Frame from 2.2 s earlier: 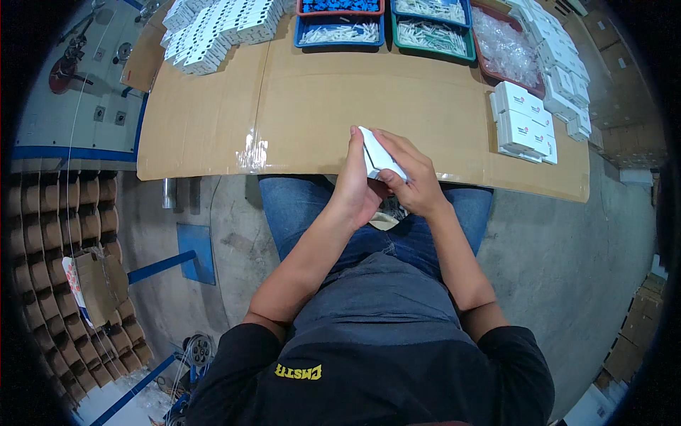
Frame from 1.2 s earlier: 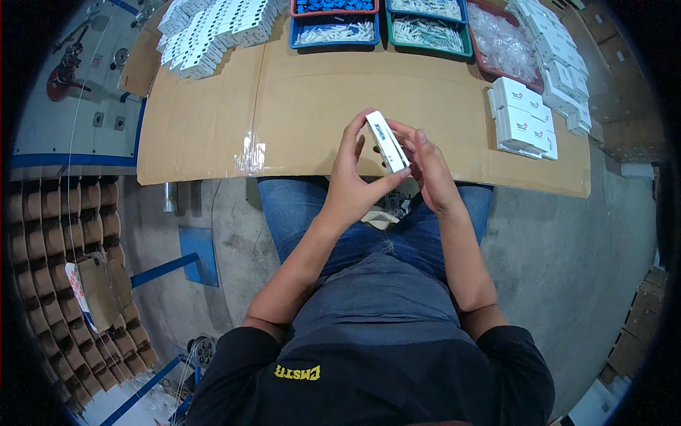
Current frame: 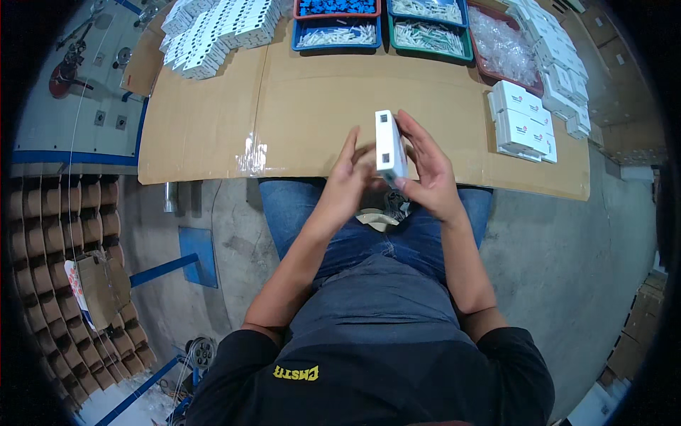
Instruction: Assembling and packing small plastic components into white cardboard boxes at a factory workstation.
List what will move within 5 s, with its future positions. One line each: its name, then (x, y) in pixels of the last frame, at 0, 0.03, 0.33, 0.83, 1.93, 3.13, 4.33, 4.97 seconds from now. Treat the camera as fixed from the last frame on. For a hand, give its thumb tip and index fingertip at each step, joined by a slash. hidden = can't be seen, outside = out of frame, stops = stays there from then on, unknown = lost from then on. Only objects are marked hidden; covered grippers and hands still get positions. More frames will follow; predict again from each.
white plastic socket box base: (385, 145) (383, 147) (371, 163) (361, 138) (369, 149) (375, 157) stops
white square plastic cover: (398, 146) (396, 148) (385, 157) (371, 143) (376, 148) (385, 156) stops
left hand: (379, 160)/(375, 129) (366, 149)/(379, 137) (346, 138)/(385, 141) (360, 137)/(380, 138) (363, 141)/(376, 142) (365, 139)/(393, 142) (365, 143)/(372, 129) (368, 144)/(391, 145)
right hand: (397, 179)/(400, 115) (396, 183)/(399, 116) (381, 189)/(371, 135) (372, 165)/(375, 131) (386, 163)/(377, 136) (366, 180)/(377, 131) (376, 171)/(382, 124) (372, 172)/(382, 129)

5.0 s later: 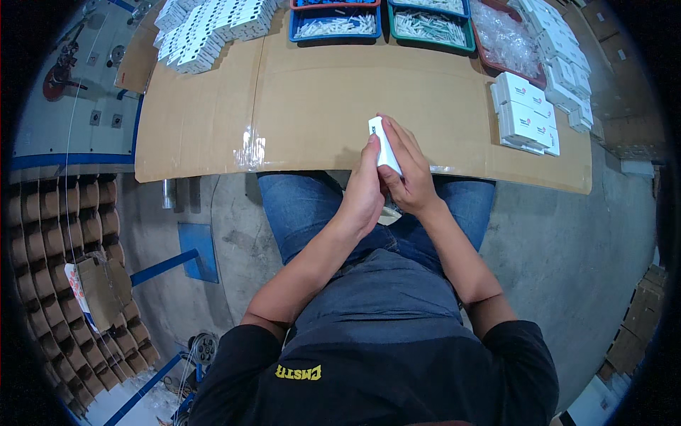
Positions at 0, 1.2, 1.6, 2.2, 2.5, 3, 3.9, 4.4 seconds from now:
white plastic socket box base: (379, 145) (392, 153) (370, 135) (369, 138) (371, 142) (386, 147) (371, 147) (379, 145)
white square plastic cover: (387, 147) (401, 154) (379, 136) (379, 138) (384, 143) (392, 147) (385, 150) (372, 147)
left hand: (370, 137)/(393, 137) (400, 182)/(375, 122) (367, 135)/(391, 143) (363, 137)/(389, 145) (382, 151)/(373, 128) (390, 177)/(372, 125) (371, 148)/(374, 133) (385, 176)/(353, 116)
right hand: (375, 166)/(384, 121) (398, 142)/(389, 125) (382, 159)/(383, 126) (390, 157)/(385, 126) (405, 145)/(388, 118) (383, 151)/(385, 120) (378, 171)/(380, 121) (390, 149)/(380, 130)

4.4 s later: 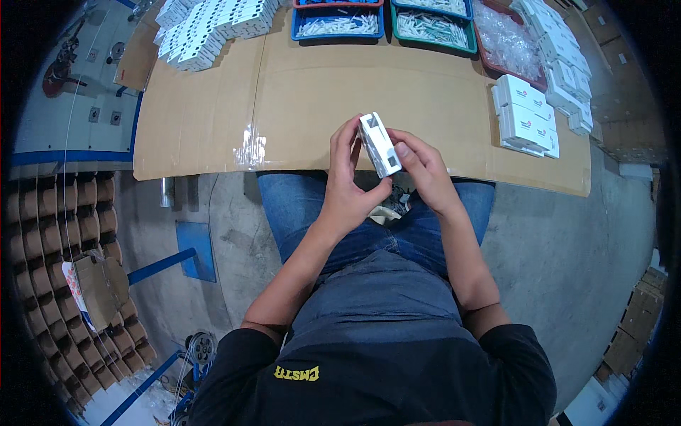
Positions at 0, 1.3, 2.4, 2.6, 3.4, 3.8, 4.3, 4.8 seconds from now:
white plastic socket box base: (381, 145) (381, 152) (366, 151) (356, 146) (349, 110) stops
white square plastic cover: (373, 147) (388, 152) (417, 131) (415, 146) (420, 116) stops
left hand: (387, 176)/(355, 115) (369, 152)/(379, 139) (340, 137)/(370, 134) (335, 135)/(352, 136) (363, 131)/(327, 99) (361, 135)/(325, 102) (361, 149)/(319, 111) (358, 159)/(321, 121)
right hand: (391, 149)/(381, 130) (385, 173)/(389, 121) (432, 129)/(416, 117) (432, 133)/(426, 130) (409, 137)/(415, 121) (412, 134)/(421, 122) (474, 71)/(479, 60) (511, 25)/(510, 21)

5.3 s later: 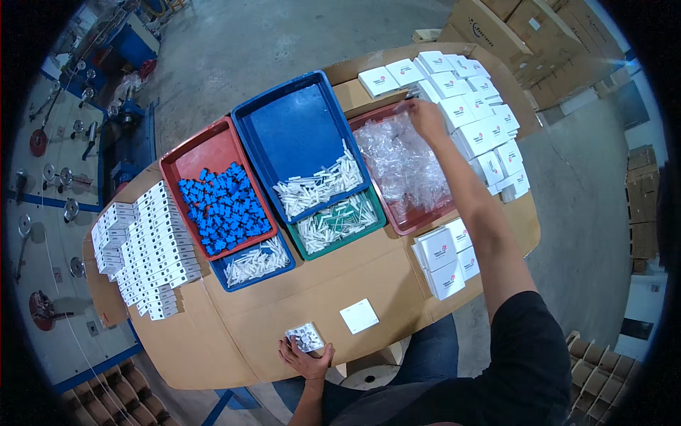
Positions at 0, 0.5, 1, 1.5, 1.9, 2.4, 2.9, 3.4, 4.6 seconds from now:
small clear plastic bag: (411, 98) (415, 98) (436, 204) (381, 322) (336, 332) (348, 344) (347, 348) (345, 348) (335, 349)
left hand: (328, 346)/(291, 336) (327, 343)/(288, 337) (320, 332)/(283, 332) (320, 336)/(311, 329) (332, 336)/(339, 323) (349, 347)/(344, 342) (347, 349)/(340, 351) (347, 350)/(343, 347) (327, 352)/(324, 348)
right hand: (411, 112)/(409, 108) (422, 104)/(421, 100) (444, 200)/(443, 189) (394, 326)/(394, 313) (356, 341)/(352, 325) (358, 340)/(356, 334) (352, 343)/(350, 339) (352, 352)/(349, 345) (349, 348)/(343, 343)

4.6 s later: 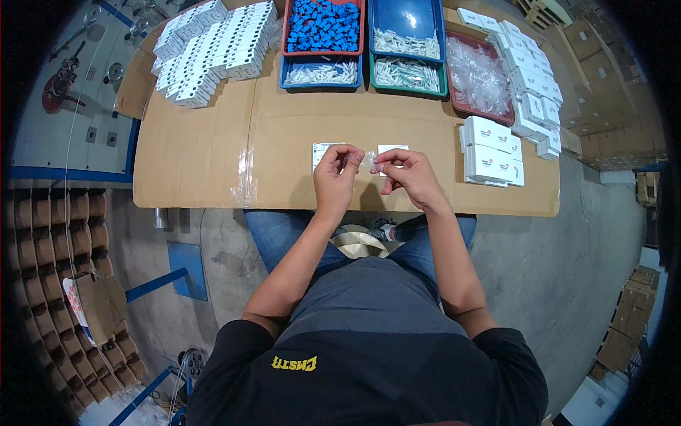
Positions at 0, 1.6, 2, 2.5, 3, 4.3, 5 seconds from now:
small clear plastic bag: (367, 160) (362, 160) (357, 169) (356, 171) (356, 174) (374, 190) (376, 188)
left hand: (360, 152)/(357, 152) (351, 149)/(345, 147) (369, 179)/(360, 148) (366, 179)/(367, 156) (368, 179)/(368, 155) (380, 193)/(376, 177) (382, 191)/(377, 174)
right hand: (381, 166)/(375, 162) (377, 163)/(370, 152) (375, 173)/(365, 163) (364, 176)/(361, 168) (357, 185)/(357, 174) (417, 110)/(419, 103) (428, 61)/(428, 57)

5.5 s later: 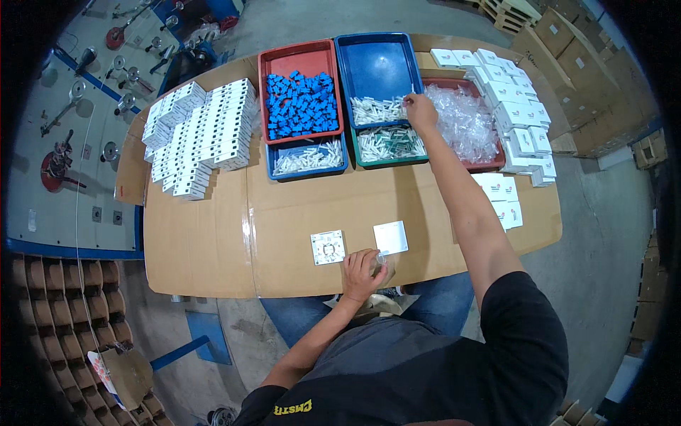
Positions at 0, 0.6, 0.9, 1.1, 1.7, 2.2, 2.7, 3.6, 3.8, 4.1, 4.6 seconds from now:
small clear plastic bag: (383, 265) (381, 264) (380, 254) (378, 254) (373, 259) (374, 257) (380, 259) (374, 257) stops
white plastic wall anchor: (411, 93) (416, 144) (386, 234) (381, 249) hidden hidden hidden hidden hidden hidden hidden
small white plastic pin: hidden hidden hidden hidden hidden hidden (412, 141) (404, 213) (389, 245) (379, 248) (371, 248)
right hand: (407, 104)/(409, 101) (424, 141)/(420, 137) (390, 232)/(390, 229) (385, 245)/(386, 241) (374, 249)/(376, 246) (385, 222)/(384, 221) (412, 144)/(411, 141) (405, 208)/(405, 206) (394, 243)/(393, 240) (385, 251)/(384, 245) (376, 249)/(376, 243)

